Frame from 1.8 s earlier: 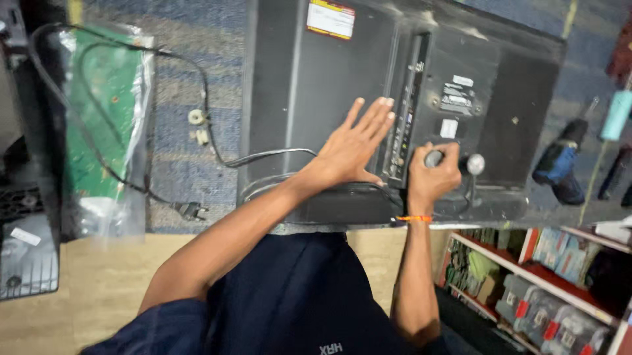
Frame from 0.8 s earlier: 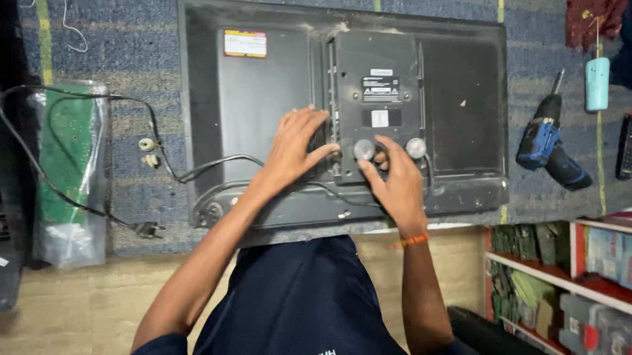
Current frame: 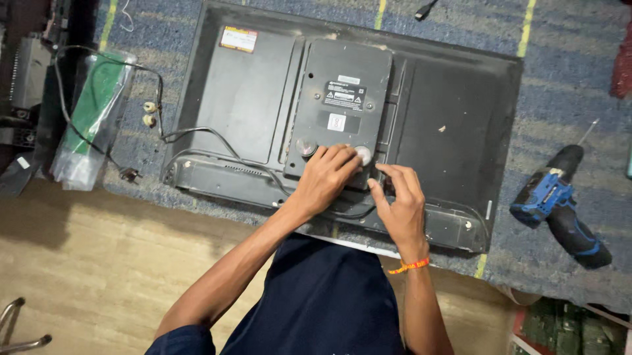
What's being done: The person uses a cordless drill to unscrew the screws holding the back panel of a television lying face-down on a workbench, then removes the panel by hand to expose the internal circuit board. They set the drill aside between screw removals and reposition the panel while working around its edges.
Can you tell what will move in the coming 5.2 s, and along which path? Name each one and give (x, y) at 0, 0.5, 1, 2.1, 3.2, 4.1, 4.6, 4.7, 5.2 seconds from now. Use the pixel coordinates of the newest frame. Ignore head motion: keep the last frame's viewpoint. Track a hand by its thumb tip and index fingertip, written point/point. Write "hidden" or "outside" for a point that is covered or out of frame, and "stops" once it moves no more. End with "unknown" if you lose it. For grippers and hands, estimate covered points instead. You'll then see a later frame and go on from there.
blue and black cordless drill: (553, 197) (551, 193) (584, 213) (528, 132) (476, 161) (557, 162) (575, 226) (559, 227) (599, 230)
round silver mounting knob: (362, 156) (364, 156) (366, 155) (363, 156) (364, 157) (368, 142) (400, 134) (400, 145) (366, 121)
left hand: (358, 172)/(362, 155) (368, 170)/(368, 151) (370, 170)/(375, 143) (383, 177)/(375, 146) (378, 179)/(376, 146) (376, 160)/(380, 132) (386, 123)/(407, 125) (400, 130)/(419, 128) (351, 101)/(388, 105)
right hand: (372, 183)/(381, 166) (540, 231)/(597, 205) (542, 218)/(576, 209) (518, 186)/(508, 156) (474, 192)/(465, 134) (555, 205)/(576, 170) (544, 255)/(563, 229) (522, 257)/(546, 232) (570, 259)/(602, 246)

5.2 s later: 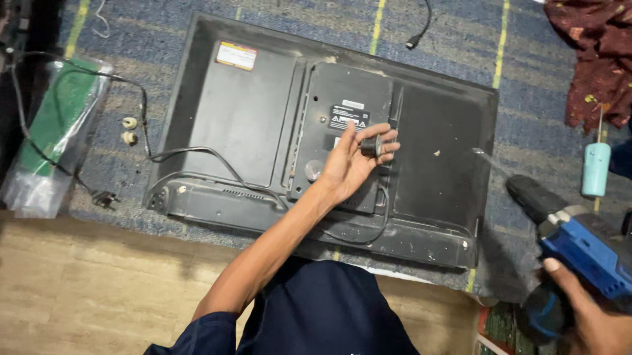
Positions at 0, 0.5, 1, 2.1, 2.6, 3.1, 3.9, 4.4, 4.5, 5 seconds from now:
blue and black cordless drill: (575, 247) (517, 223) (515, 229) stops
black TV back cover panel: (346, 133) (346, 133) (346, 133) (344, 134) (340, 136) (174, 60) (105, 71) (109, 83) stops
round silver mounting knob: (371, 146) (275, 126) hidden (130, 160) stops
black power cord: (156, 158) (156, 158) (156, 158) (156, 158) (156, 158) (156, 158) (156, 158) (156, 158) (184, 155) (208, 77)
left hand: (350, 123)/(385, 128) (261, 120)/(276, 104) (130, 131)/(95, 122) (322, 173)/(293, 135) (315, 169)/(291, 134) (157, 102)/(135, 93) (119, 97)/(48, 92) (278, 216)/(268, 185) (281, 232)/(274, 199) (291, 113)/(284, 105)
right hand: (549, 272)/(573, 260) (516, 222)/(530, 202) (445, 188)/(453, 175) (435, 142)/(426, 126) (410, 140)/(396, 130) (432, 151)/(418, 144) (429, 181)/(429, 173) (428, 189)/(426, 185) (415, 196)/(414, 187) (410, 202)/(409, 194)

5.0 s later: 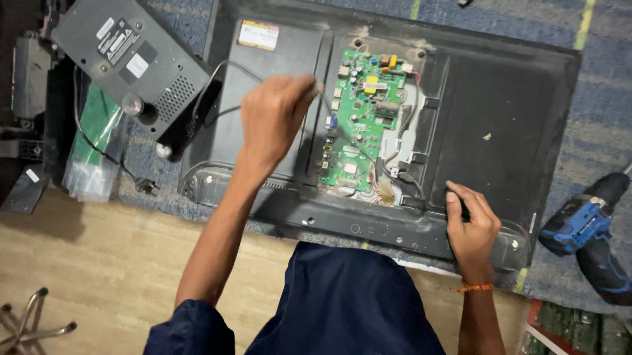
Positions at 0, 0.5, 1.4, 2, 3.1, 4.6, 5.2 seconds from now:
blue and black cordless drill: (585, 225) (585, 225) (594, 230) outside outside outside (617, 332)
black power cord: (229, 62) (273, 51) (271, 124) stops
left hand: (316, 97)/(308, 89) (333, 87)/(321, 72) (399, 255)/(395, 244) (497, 292)/(484, 279) (494, 297)/(484, 287) (474, 260)/(485, 270) (482, 280)/(490, 291)
right hand: (451, 193)/(451, 183) (570, 254)/(590, 246) (570, 252)/(621, 238) outside (613, 341)/(605, 272) outside outside/(598, 300)

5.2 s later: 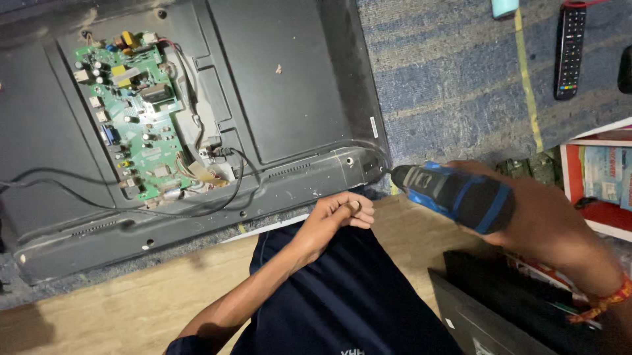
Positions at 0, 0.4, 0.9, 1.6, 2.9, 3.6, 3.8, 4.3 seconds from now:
blue and black cordless drill: (456, 195) (467, 201) (509, 206) (345, 206) (364, 246) (231, 218) (201, 211) (195, 205)
left hand: (357, 202)/(371, 206) (361, 194)/(374, 203) (332, 162)/(349, 166) (268, 216)/(291, 220) (245, 202)/(273, 204) (202, 235)/(220, 233) stops
right hand: (456, 234)/(450, 169) (467, 236)/(467, 174) (465, 221)/(463, 159) (361, 246)/(320, 175) (330, 268)/(318, 201) (239, 259)/(221, 195) (217, 257)/(199, 203) (216, 232)/(179, 183)

